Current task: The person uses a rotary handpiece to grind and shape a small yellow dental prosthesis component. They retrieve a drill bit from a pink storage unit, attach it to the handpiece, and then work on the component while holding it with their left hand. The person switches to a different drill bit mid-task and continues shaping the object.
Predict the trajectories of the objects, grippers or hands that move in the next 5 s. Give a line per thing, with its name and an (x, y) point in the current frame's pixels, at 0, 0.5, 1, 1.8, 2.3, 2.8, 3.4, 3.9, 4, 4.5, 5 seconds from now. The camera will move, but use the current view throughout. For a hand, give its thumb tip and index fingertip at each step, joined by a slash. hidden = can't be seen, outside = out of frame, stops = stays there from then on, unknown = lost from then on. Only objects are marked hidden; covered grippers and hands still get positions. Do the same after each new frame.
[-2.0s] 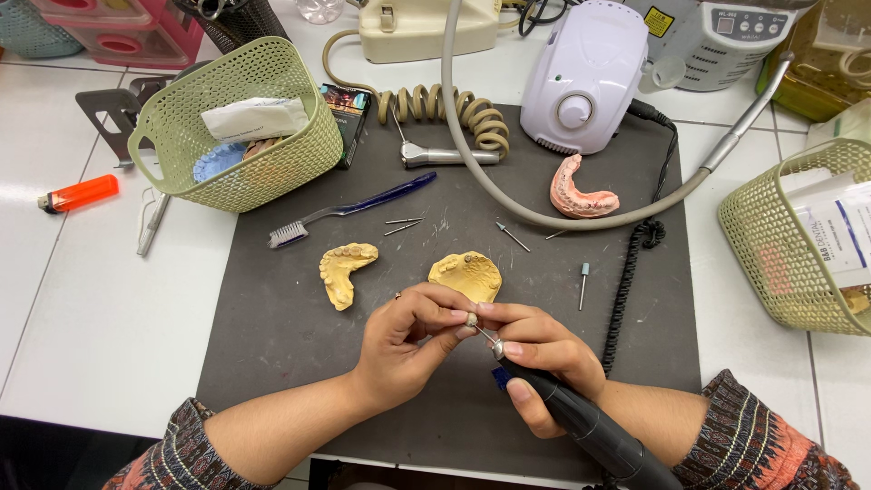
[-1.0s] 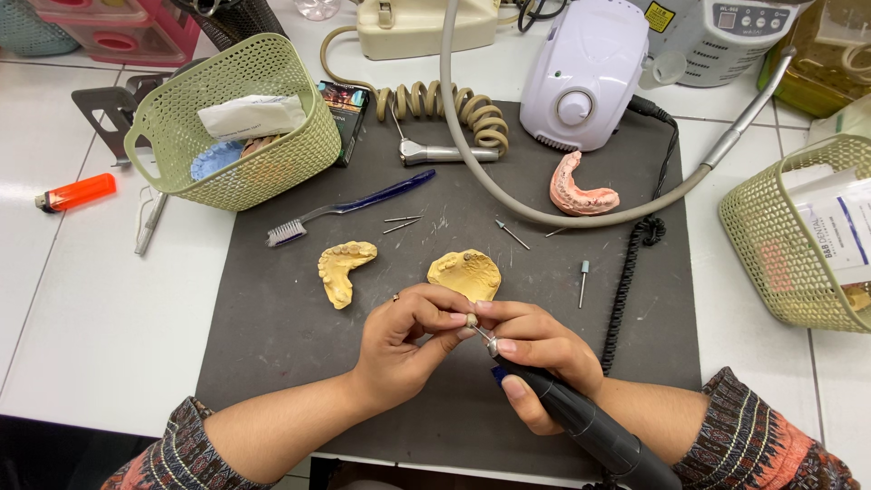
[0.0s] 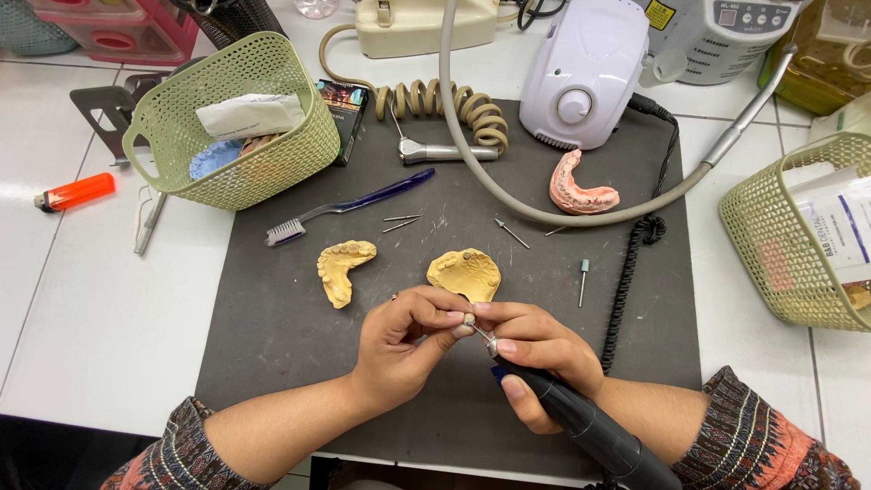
black rotary handpiece: (585, 422) (585, 421) (594, 413) (589, 412) (589, 412) (588, 412) (596, 410) stops
left hand: (462, 331)/(452, 326) (462, 331)/(452, 323) (458, 326)/(456, 312) stops

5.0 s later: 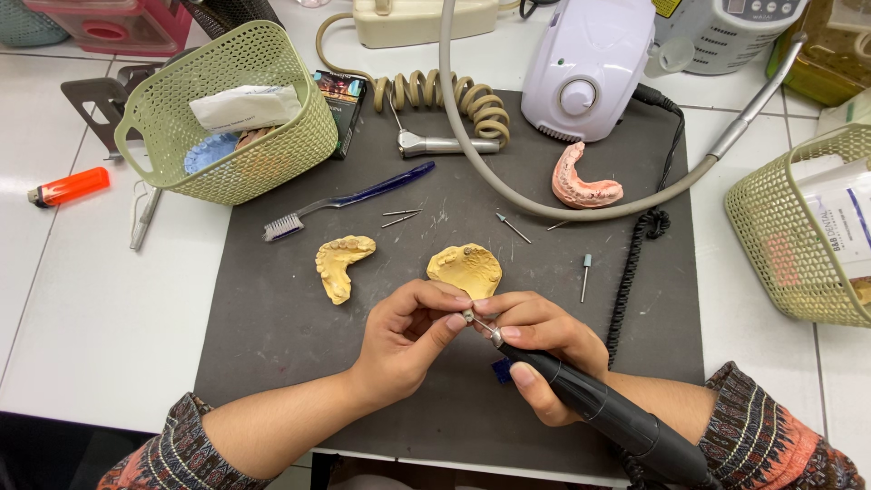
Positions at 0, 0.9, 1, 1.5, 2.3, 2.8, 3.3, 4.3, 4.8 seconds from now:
black rotary handpiece: (600, 407) (601, 407) (600, 407) (600, 407) (592, 418) stops
left hand: (457, 323)/(461, 308) (457, 325)/(462, 313) (457, 325)/(462, 313) (458, 324)/(462, 312) (460, 328)/(451, 313) (462, 334)/(452, 324) stops

